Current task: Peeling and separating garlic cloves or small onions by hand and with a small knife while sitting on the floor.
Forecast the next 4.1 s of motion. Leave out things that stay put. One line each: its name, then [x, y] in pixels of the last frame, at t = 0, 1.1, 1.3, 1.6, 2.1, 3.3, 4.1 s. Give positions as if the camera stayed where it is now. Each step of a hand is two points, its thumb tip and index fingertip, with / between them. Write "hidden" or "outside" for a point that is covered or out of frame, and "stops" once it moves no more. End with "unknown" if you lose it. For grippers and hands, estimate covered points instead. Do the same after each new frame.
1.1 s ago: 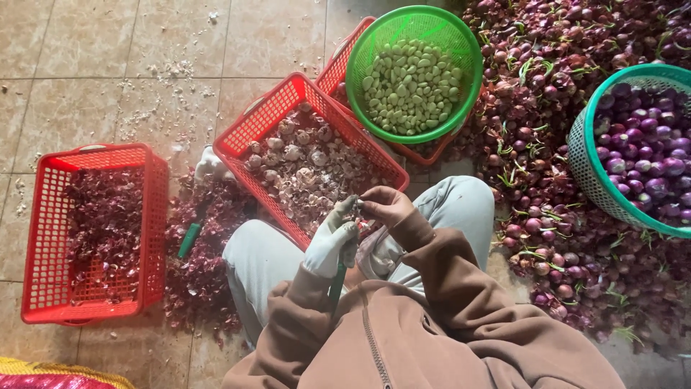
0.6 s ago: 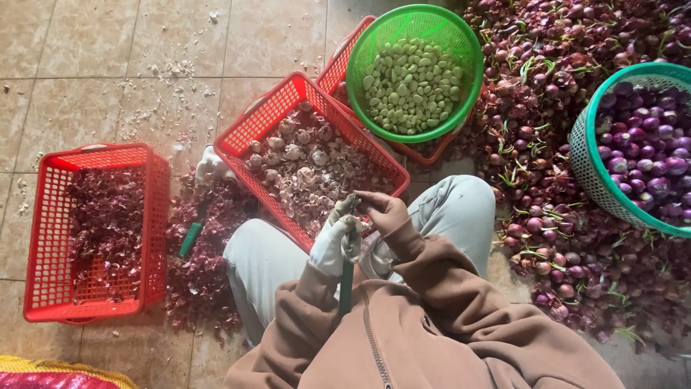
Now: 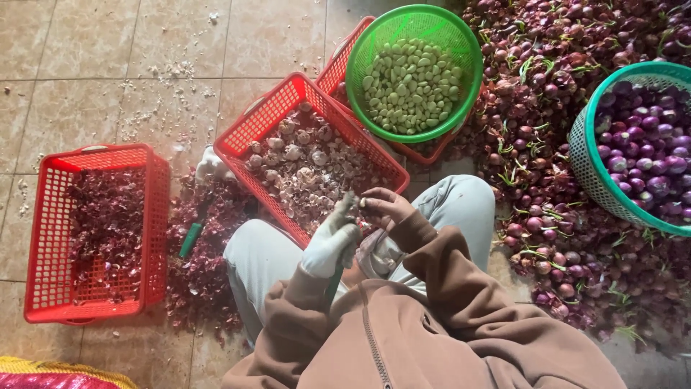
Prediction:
small knife with green handle: [339, 269] [344, 258] hidden hidden hidden [326, 270] [317, 286]
small garlic clove: [363, 202] [370, 174] [366, 185] [369, 186] [367, 189] hidden hidden
left hand: [354, 232]/[349, 196] [357, 214]/[351, 185] [360, 212]/[355, 184] [361, 212]/[357, 185] [360, 214]/[359, 187] [330, 232]/[334, 221] [320, 257]/[319, 256]
right hand: [365, 200]/[363, 193] [370, 174]/[366, 162] [367, 182]/[362, 173] [369, 184]/[365, 176] [368, 186]/[365, 179] [390, 196]/[381, 208] [359, 240]/[352, 225]

